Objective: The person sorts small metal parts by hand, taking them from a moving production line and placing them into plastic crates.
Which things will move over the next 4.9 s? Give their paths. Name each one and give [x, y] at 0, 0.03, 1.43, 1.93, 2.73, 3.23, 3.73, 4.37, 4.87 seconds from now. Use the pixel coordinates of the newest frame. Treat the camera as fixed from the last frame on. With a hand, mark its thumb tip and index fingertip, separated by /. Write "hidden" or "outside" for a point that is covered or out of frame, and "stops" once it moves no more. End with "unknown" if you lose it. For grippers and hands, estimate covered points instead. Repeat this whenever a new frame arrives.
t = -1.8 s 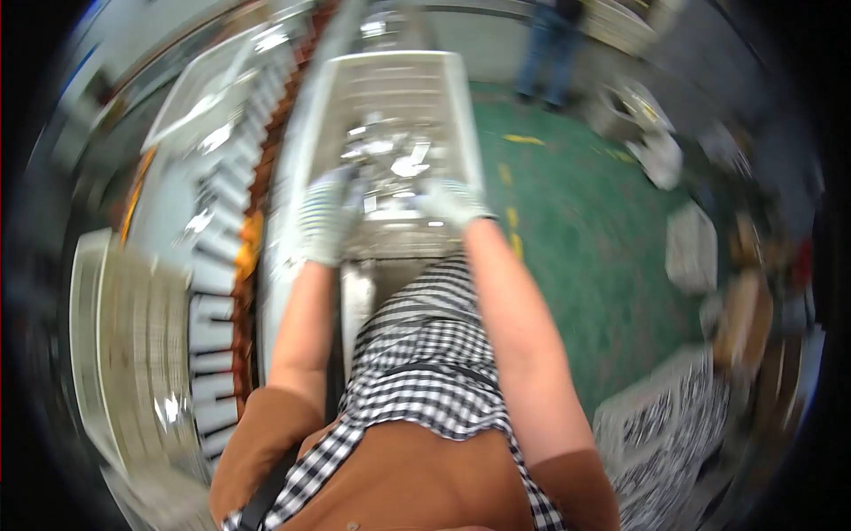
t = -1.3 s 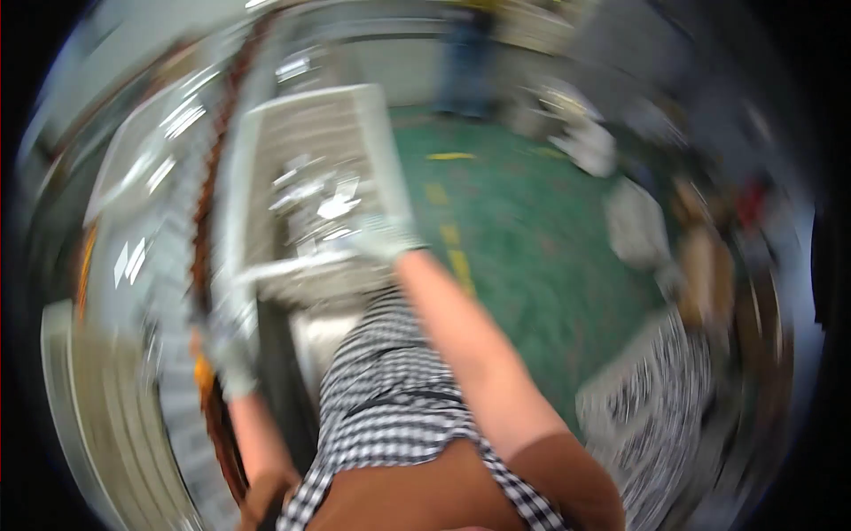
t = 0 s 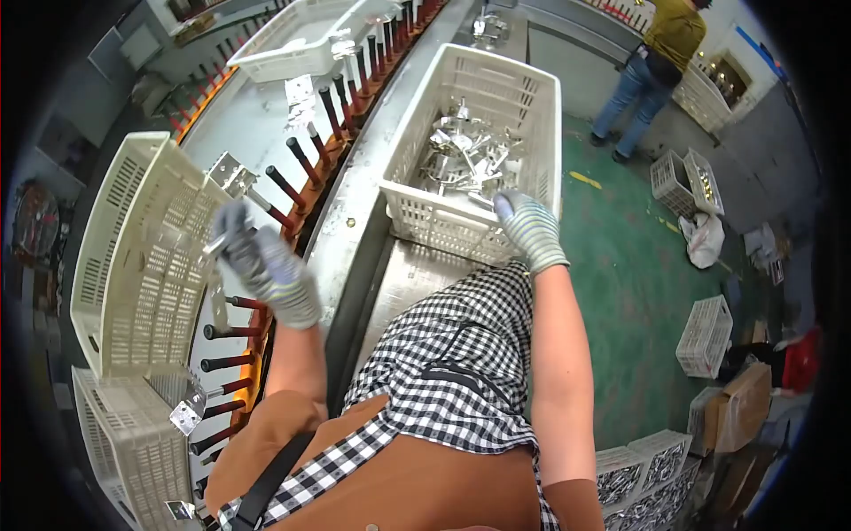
white slotted plastic crate: [476, 153] [472, 151] [467, 152] [469, 153] [470, 150] [466, 149] [466, 151] [480, 152] [489, 167]
toothed metal bracket: hidden hidden [299, 145] [256, 163] hidden hidden hidden hidden hidden
toothed metal bracket: hidden hidden hidden hidden hidden [282, 112] [282, 112] [257, 202] [272, 128]
left hand: [260, 226]/[231, 205] [270, 218]/[241, 196] [342, 172]/[315, 155] [310, 149]/[283, 137] [430, 188]/[424, 161] [293, 225]/[255, 208] [307, 230]/[274, 208] [298, 200]/[281, 176] [321, 132]/[294, 115]
right hand: [497, 197]/[500, 196] [496, 196]/[500, 194] [491, 197]/[493, 198] [491, 197]/[493, 198] [488, 198]/[492, 198] [492, 199]/[495, 198] [495, 197]/[497, 197] [494, 205]/[497, 204] [470, 200]/[476, 209]

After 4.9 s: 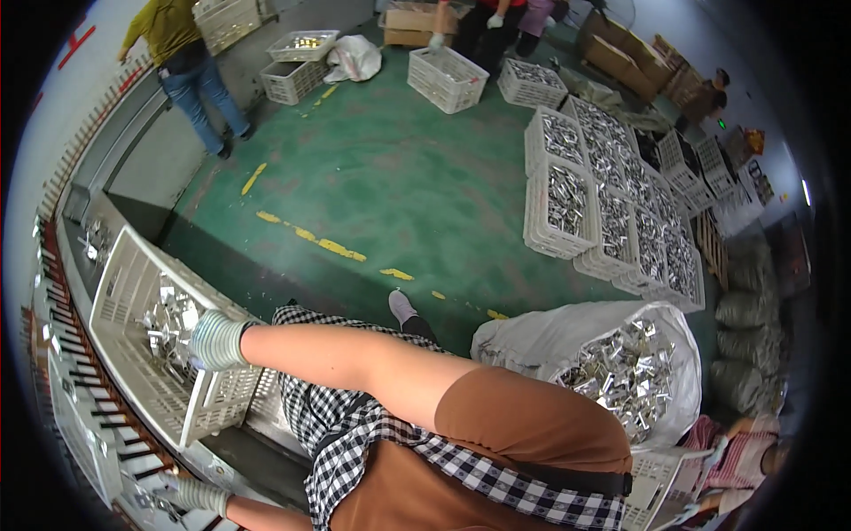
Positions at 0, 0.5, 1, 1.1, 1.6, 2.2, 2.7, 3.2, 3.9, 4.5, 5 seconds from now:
white slotted plastic crate: [173, 339] [166, 354] stops
toothed metal bracket: [153, 500] [143, 478] [133, 448] [141, 383] hidden hidden hidden hidden hidden hidden hidden
toothed metal bracket: hidden hidden hidden hidden [108, 460] [108, 460] [166, 494] outside hidden hidden hidden
toothed metal bracket: hidden hidden hidden hidden hidden hidden hidden hidden hidden [154, 510] outside
left hand: [152, 468]/[142, 482] [151, 337]/[125, 340] [156, 439]/[145, 438] [179, 403]/[166, 399] [207, 492]/[190, 507] outside [183, 469]/[177, 481] [184, 511]/[176, 524] [187, 411]/[167, 409] [194, 485]/[180, 503] [199, 524]/outside

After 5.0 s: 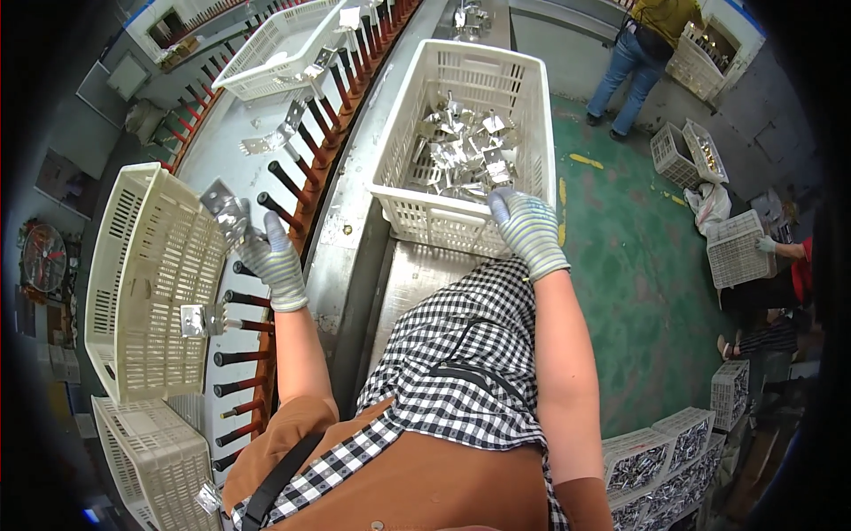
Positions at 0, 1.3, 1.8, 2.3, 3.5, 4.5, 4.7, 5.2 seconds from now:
toothed metal bracket: [227, 215] [222, 213] [303, 130] hidden hidden hidden hidden hidden
toothed metal bracket: hidden hidden hidden [277, 128] [236, 215] hidden hidden hidden
toothed metal bracket: hidden hidden hidden hidden hidden [225, 202] [182, 227] hidden
left hand: [270, 211]/[246, 201] [271, 187]/[251, 187] [398, 149]/[381, 125] [355, 192]/[320, 171] [288, 188]/[277, 170] [267, 209]/[243, 203] [244, 217]/[214, 206] [388, 201]/[357, 169]

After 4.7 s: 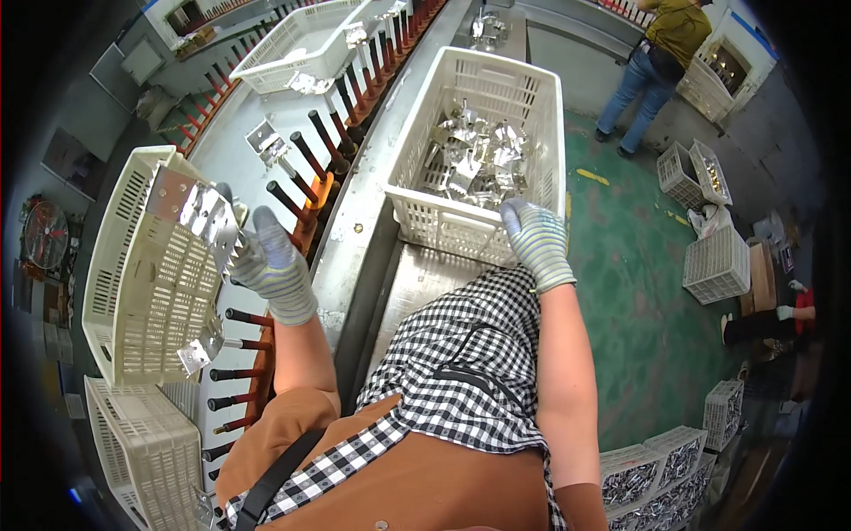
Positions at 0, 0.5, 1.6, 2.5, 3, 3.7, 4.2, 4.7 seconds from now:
toothed metal bracket: hidden [276, 126] [196, 195] hidden hidden hidden hidden hidden
toothed metal bracket: hidden hidden hidden [246, 184] [406, 110] hidden hidden hidden
toothed metal bracket: hidden hidden hidden hidden [315, 72] [278, 129] [284, 129] [232, 120]
left hand: [260, 208]/[231, 194] [402, 202]/[373, 170] [261, 199]/[228, 181] [292, 169]/[269, 162] [436, 169]/[422, 149] [319, 138]/[293, 131] [335, 142]/[304, 127] [297, 121]/[271, 108]
right hand: [506, 207]/[511, 206] [504, 208]/[509, 208] [501, 212]/[517, 174] [505, 207]/[510, 207] [508, 208]/[514, 209] [506, 208]/[512, 209] stops

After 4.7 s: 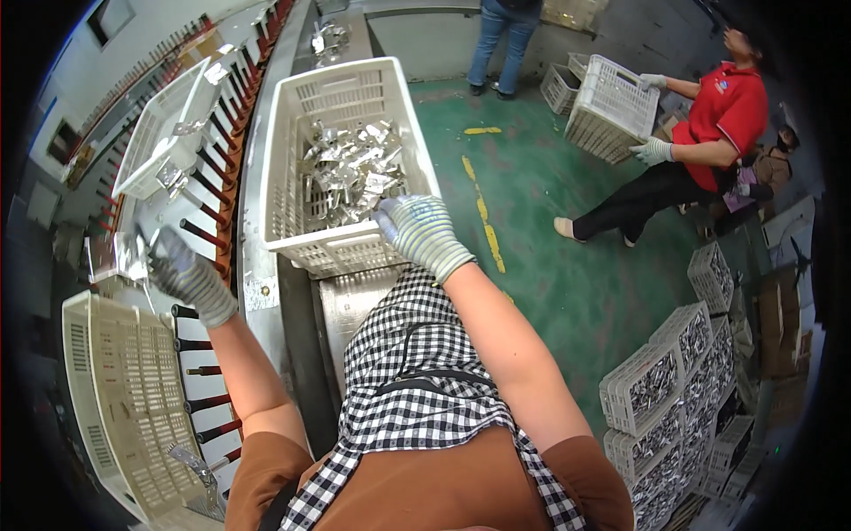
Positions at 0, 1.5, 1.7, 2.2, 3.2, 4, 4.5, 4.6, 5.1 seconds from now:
white slotted plastic crate: [346, 166] [341, 172] [340, 170] [337, 172] [335, 172] [328, 183] [332, 189] stops
toothed metal bracket: hidden [163, 282] [129, 297] hidden hidden hidden hidden hidden hidden
black peg cap: hidden hidden hidden hidden [149, 288] [234, 272] [245, 527] [241, 525] outside
left hand: [167, 228]/[144, 226] [192, 263]/[173, 264] [164, 272]/[136, 270] [306, 223]/[289, 207] [178, 263]/[154, 260] [261, 282]/[255, 263] [241, 522]/[228, 528] [238, 518]/[225, 524] [251, 517]/[239, 526]
right hand: [379, 216]/[389, 214] [381, 217]/[392, 216] [383, 217]/[390, 213] [385, 217]/[393, 212] [385, 220]/[391, 214] [394, 214]/[397, 206] [402, 223]/[395, 204] stops

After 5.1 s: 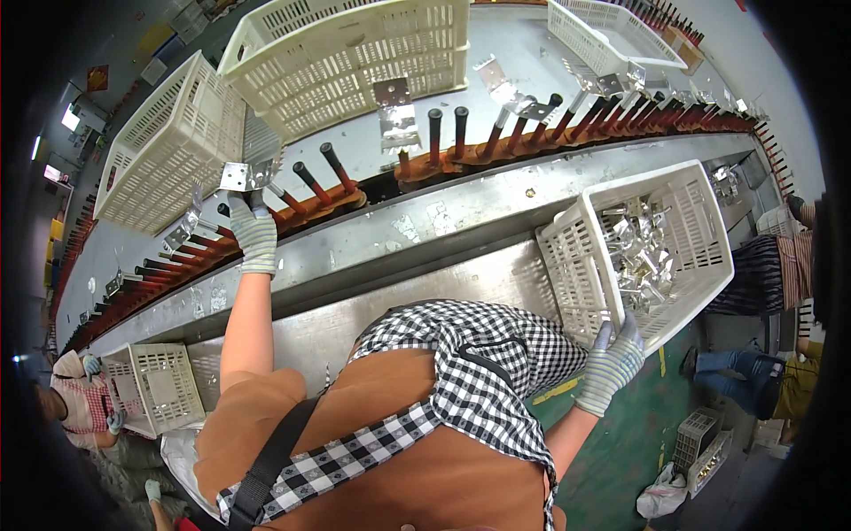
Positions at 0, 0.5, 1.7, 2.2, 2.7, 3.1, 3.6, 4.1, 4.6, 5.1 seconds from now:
white slotted plastic crate: [636, 255] [637, 259] [642, 250] [650, 247] stops
bunch of toothed metal brackets: hidden hidden [426, 207] [404, 141] [656, 244] hidden hidden hidden hidden hidden
toothed metal bracket: hidden hidden hidden [606, 77] [606, 77] [606, 77] [419, 97] [550, 113] [532, 120] hidden
toothed metal bracket: hidden hidden hidden hidden hidden hidden [627, 82] [627, 82] [550, 67] hidden
left hand: [255, 194]/[239, 181] [238, 205]/[213, 203] [442, 213]/[447, 184] [448, 149]/[446, 143] [649, 275]/[653, 233] [522, 172]/[500, 123] [417, 86]/[437, 68] [579, 136]/[575, 125] [585, 140]/[579, 125] [584, 201]/[585, 160]

